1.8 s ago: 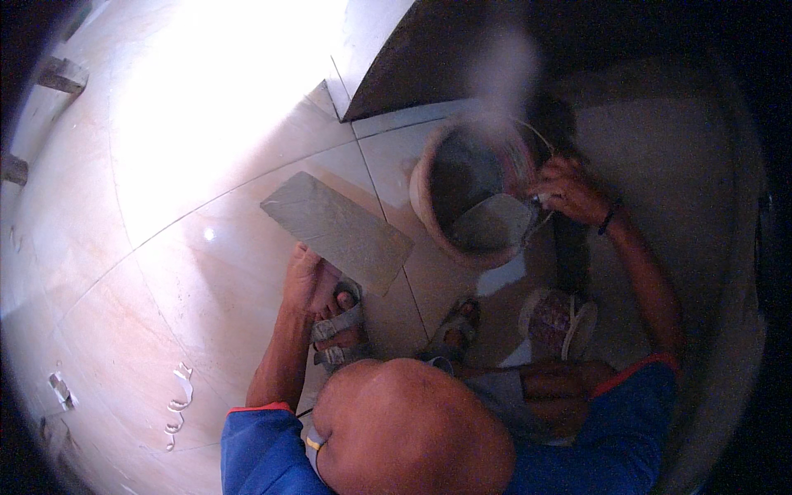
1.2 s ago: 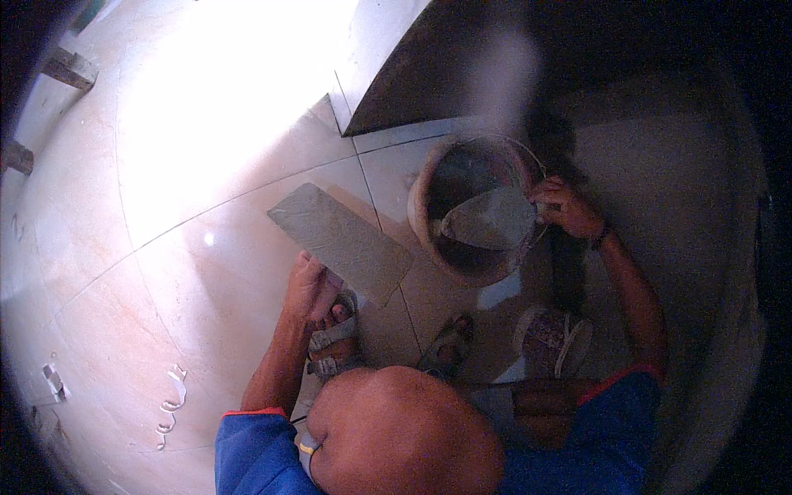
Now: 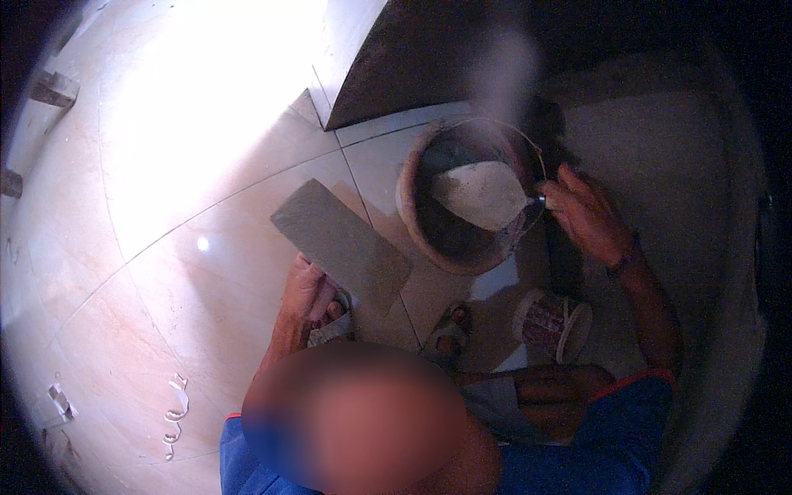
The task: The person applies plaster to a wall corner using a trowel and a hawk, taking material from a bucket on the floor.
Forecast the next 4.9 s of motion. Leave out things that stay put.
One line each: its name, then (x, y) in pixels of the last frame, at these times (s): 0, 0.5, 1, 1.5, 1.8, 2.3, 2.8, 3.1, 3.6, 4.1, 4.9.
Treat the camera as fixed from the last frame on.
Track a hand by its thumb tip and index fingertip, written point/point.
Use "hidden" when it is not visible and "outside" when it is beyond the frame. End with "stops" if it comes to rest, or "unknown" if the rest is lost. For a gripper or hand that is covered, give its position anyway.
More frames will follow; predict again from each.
rectangular plastering hawk: (342, 243) (360, 253) (370, 257) (384, 257) (388, 261) (397, 263) (405, 265) (417, 264) (451, 247) (490, 264) (349, 240)
wooden-handled trowel: (505, 198) (483, 201) (479, 203) (484, 199) (486, 201) (490, 200) (491, 198) (496, 196) (517, 192) (521, 210) (511, 208)
left hand: (324, 255)/(334, 243) (345, 262)/(352, 255) (356, 268)/(363, 255) (370, 270)/(380, 253) (372, 270)/(381, 255) (379, 269)/(392, 254) (386, 263)/(400, 251) (397, 257)/(409, 248) (430, 245)/(442, 229) (471, 260)/(478, 237) (332, 240)/(345, 236)
right hand: (555, 208)/(546, 185) (525, 187)/(505, 176) (514, 193)/(500, 184) (520, 187)/(505, 178) (521, 188)/(506, 180) (523, 194)/(509, 182) (525, 192)/(512, 179) (531, 190)/(516, 177) (540, 202)/(535, 181) (549, 229)/(546, 204) (537, 226)/(537, 213)

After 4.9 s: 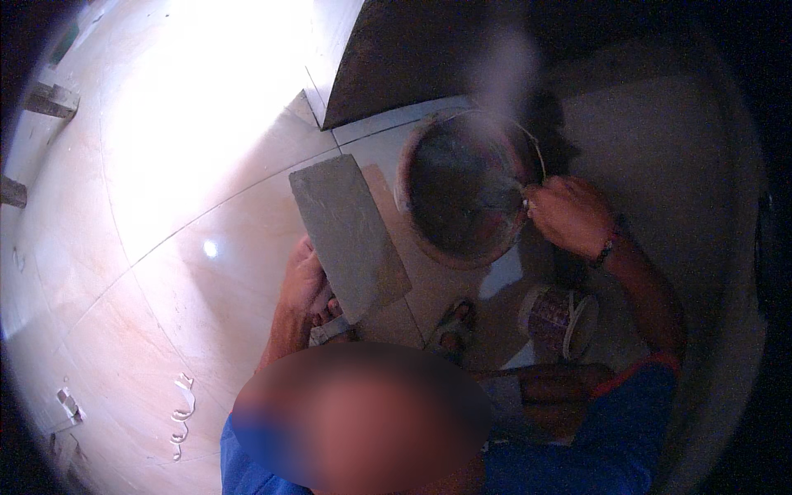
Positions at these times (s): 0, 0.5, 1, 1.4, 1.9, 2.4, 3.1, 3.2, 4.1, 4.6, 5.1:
rectangular plastering hawk: (346, 235) (358, 236) (369, 243) (373, 245) (391, 233) (436, 196) (431, 179) (432, 176) (497, 158) (506, 95) (519, 63)
wooden-handled trowel: (510, 198) (502, 196) (489, 212) (484, 214) (501, 212) (541, 182) (556, 218) (556, 216) (540, 188) (572, 158) (661, 67)
left hand: (329, 236)/(343, 232) (339, 242)/(354, 233) (347, 247)/(364, 238) (353, 248)/(368, 239) (369, 244)/(382, 231) (418, 210)/(429, 192) (412, 198)/(420, 180) (413, 196)/(422, 176) (468, 184)/(476, 163) (498, 128)/(502, 107) (503, 84)/(501, 64)
right hand: (537, 216)/(537, 202) (532, 213)/(536, 206) (525, 223)/(526, 215) (525, 224)/(516, 214) (555, 228)/(541, 220) (595, 257)/(596, 223) (589, 245)/(600, 221) (587, 242)/(598, 219) (547, 236)/(566, 200) (572, 208)/(592, 173) (647, 92)/(638, 74)

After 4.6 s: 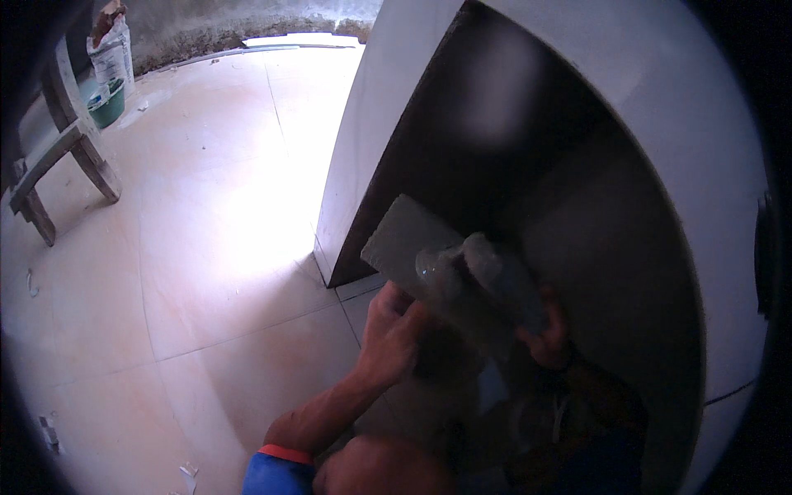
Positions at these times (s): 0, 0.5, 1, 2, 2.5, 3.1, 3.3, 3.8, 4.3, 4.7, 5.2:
rectangular plastering hawk: (439, 272) (440, 256) (433, 258) (414, 270) (396, 283) (376, 285) (375, 287) (378, 289) (372, 290) (350, 301) (344, 305)
wooden-handled trowel: (514, 291) (566, 194) (543, 100) (532, 130) (524, 146) (498, 127) (516, 129) (553, 139) (542, 225) (489, 137) (510, 131)
left hand: (432, 296)/(440, 278) (428, 275)/(433, 255) (416, 283)/(426, 266) (394, 296)/(404, 273) (380, 302)/(382, 283) (362, 310)/(367, 289) (363, 309)/(367, 290) (363, 311)/(374, 292) (358, 314)/(363, 293) (334, 322)/(338, 298) (328, 325)/(333, 304)
right hand: (519, 329)/(531, 297) (554, 223)/(550, 209) (561, 158)/(557, 134) (553, 178)/(541, 172) (524, 223)/(525, 203) (506, 182)/(501, 168) (527, 172)/(522, 159) (567, 161)/(554, 155) (552, 219)/(538, 210) (491, 226)/(482, 207) (524, 179)/(511, 168)

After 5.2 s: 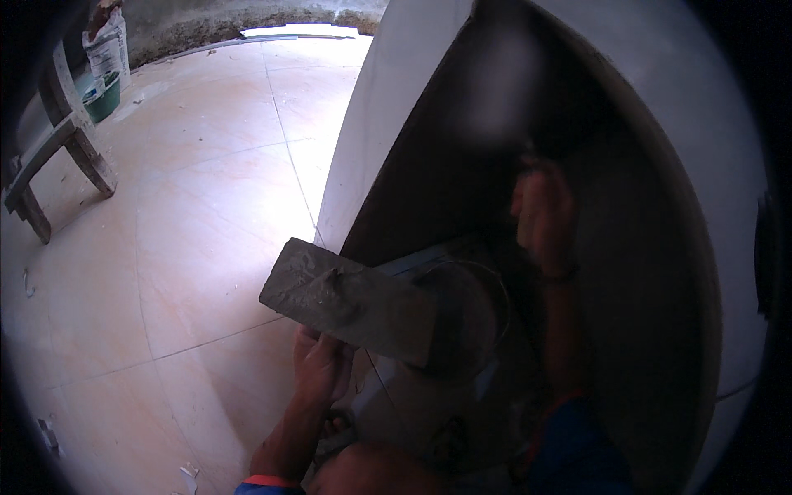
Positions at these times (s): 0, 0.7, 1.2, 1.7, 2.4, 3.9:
rectangular plastering hawk: (348, 302) (353, 298) (362, 296) (354, 303) (363, 309) (449, 362)
wooden-handled trowel: (522, 124) (505, 158) (554, 146) (571, 171) (530, 260) (568, 250)
left hand: (331, 323)/(337, 301) (337, 320)/(342, 298) (343, 318)/(346, 300) (334, 327)/(339, 307) (346, 321)/(362, 304) (427, 360)/(437, 334)
right hand: (536, 173)/(522, 161) (512, 207)/(501, 195) (556, 160)/(551, 152) (559, 175)/(571, 163) (528, 315)/(522, 306) (549, 286)/(557, 278)

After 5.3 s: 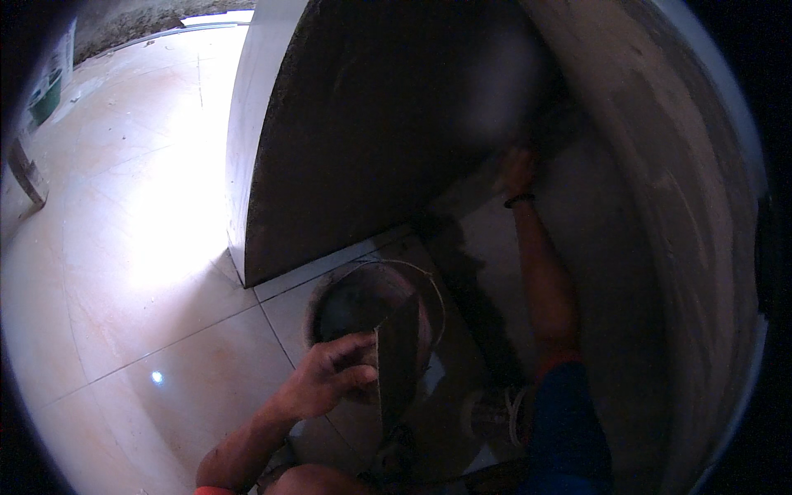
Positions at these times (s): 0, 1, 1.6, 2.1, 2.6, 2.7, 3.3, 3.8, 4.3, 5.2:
rectangular plastering hawk: (397, 364) (371, 361) (277, 351) (233, 344) (235, 340) (234, 340) (237, 344) (241, 361) (259, 381) (282, 387)
wooden-handled trowel: (520, 139) (527, 158) (435, 128) (303, 223) (381, 116) (388, 100) (475, 136) (525, 220) (482, 345) (401, 364)
left hand: (372, 373)/(376, 346) (349, 370)/(356, 347) (259, 364)/(267, 346) (213, 356)/(223, 335) (211, 355)/(222, 333) (213, 355)/(223, 333) (215, 358)/(224, 339) (216, 367)/(230, 348) (229, 385)/(249, 367) (255, 387)/(275, 376)
right hand: (506, 155)/(511, 139) (538, 157)/(518, 156) (441, 122)/(407, 129) (324, 248)/(309, 259) (386, 186)/(377, 195) (390, 157)/(380, 170) (479, 138)/(473, 134) (525, 229)/(510, 220) (535, 374)/(526, 349) (447, 362)/(435, 348)

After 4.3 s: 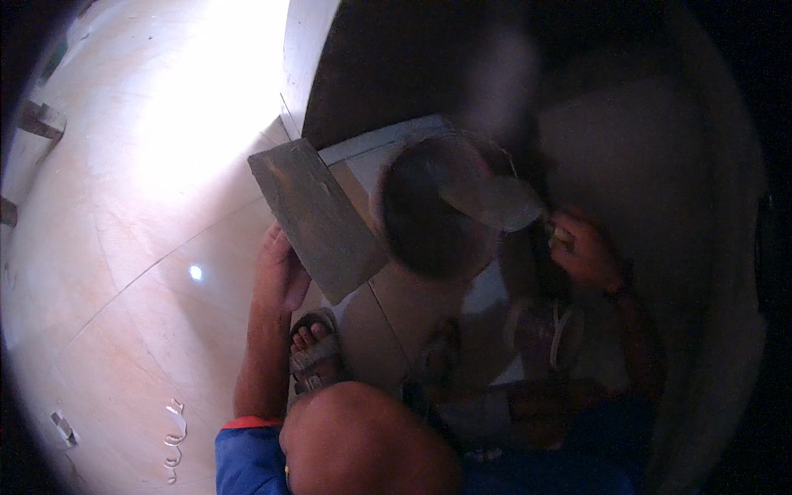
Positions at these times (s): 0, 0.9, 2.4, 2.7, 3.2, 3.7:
rectangular plastering hawk: (317, 219) (334, 230) (359, 199) (368, 206) (429, 234) (390, 236)
wooden-handled trowel: (512, 207) (440, 217) (472, 225) (468, 220) (509, 242) (524, 220)
plaster bucket with wire handle: (439, 208) (439, 208) (441, 202) (438, 209) (477, 237) (473, 232)
left hand: (290, 224)/(307, 209) (310, 230)/(327, 221) (336, 195)/(357, 187) (347, 195)/(365, 185) (408, 219)/(429, 214) (374, 226)/(391, 220)
right hand: (555, 243)/(550, 219) (481, 220)/(471, 206) (486, 239)/(481, 232) (486, 245)/(480, 237) (523, 255)/(521, 243) (547, 242)/(546, 234)

